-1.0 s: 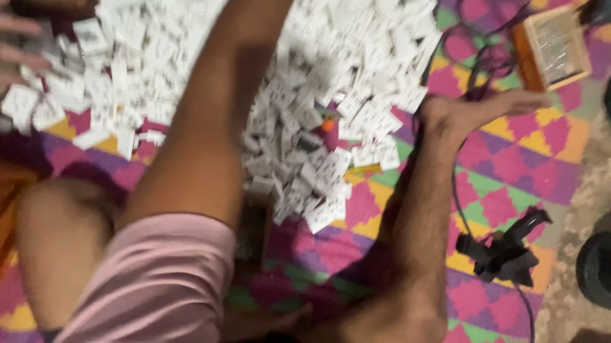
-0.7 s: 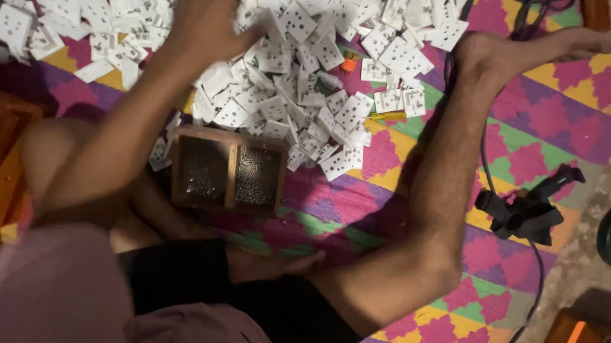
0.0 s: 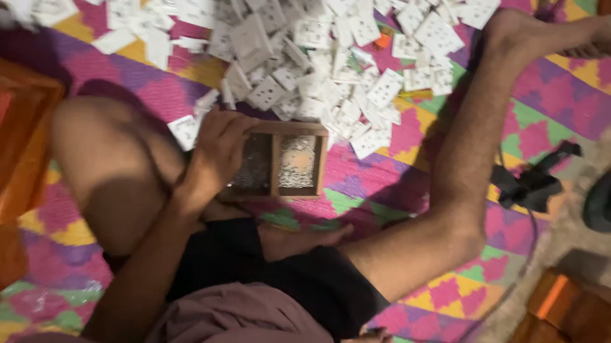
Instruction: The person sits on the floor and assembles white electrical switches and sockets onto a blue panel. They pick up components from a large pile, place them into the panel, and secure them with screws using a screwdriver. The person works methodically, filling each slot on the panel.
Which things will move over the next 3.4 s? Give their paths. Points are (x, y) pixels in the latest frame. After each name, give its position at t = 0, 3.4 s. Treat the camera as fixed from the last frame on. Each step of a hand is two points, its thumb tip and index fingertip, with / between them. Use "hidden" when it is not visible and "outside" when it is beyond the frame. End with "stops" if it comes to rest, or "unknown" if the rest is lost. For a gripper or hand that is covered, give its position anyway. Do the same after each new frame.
wooden two-compartment screw tray: (273, 160) (292, 173)
right hand: (601, 11)/(581, 1) outside/(597, 25)

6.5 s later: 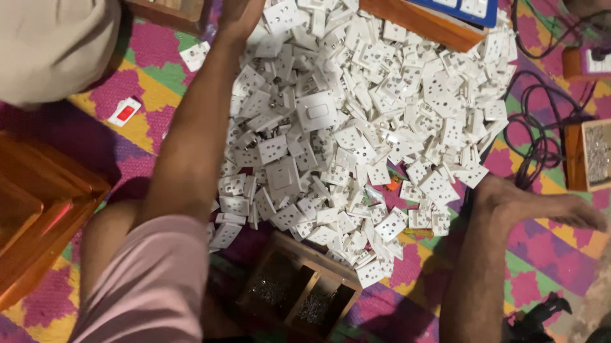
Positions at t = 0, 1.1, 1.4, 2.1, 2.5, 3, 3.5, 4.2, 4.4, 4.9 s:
pile of white switches and sockets: (363, 129) (348, 131) (352, 136) (355, 131) (354, 149) (371, 152) (365, 163) (368, 169) (373, 177) (356, 175)
left hand: (289, 0)/outside (226, 69)/(199, 56) (243, 56)/(249, 46) (226, 162)/(203, 148) (246, 151)/(216, 124) (410, 112)/(402, 80) (215, 268)/(234, 201) (340, 174)/(335, 138) (368, 150)/(359, 147) (287, 237)/(319, 203)
right hand: (593, 229)/(584, 221) (580, 239)/(570, 238) (574, 236)/(567, 234) (571, 236)/(559, 230) (570, 242)/(553, 235) (567, 240)/(556, 229) (558, 243)/(550, 238) unknown

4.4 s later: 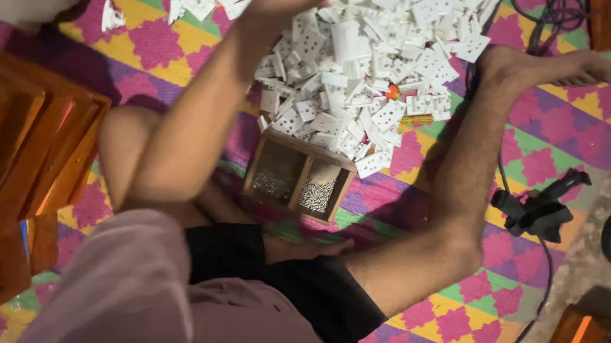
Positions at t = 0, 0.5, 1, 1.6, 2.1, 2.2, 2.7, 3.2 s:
pile of white switches and sockets: (358, 57) (343, 60) (333, 60) (319, 59) (320, 59) (301, 40) (305, 2) outside
left hand: (328, 10)/(322, 15) (276, 131)/(298, 90) unknown
right hand: (582, 53)/(595, 67) (581, 71)/(567, 61) (560, 107)/(581, 131) (368, 340)/outside (370, 335)/outside (371, 333)/(388, 342) (369, 323)/(385, 334) (360, 297)/(380, 307)

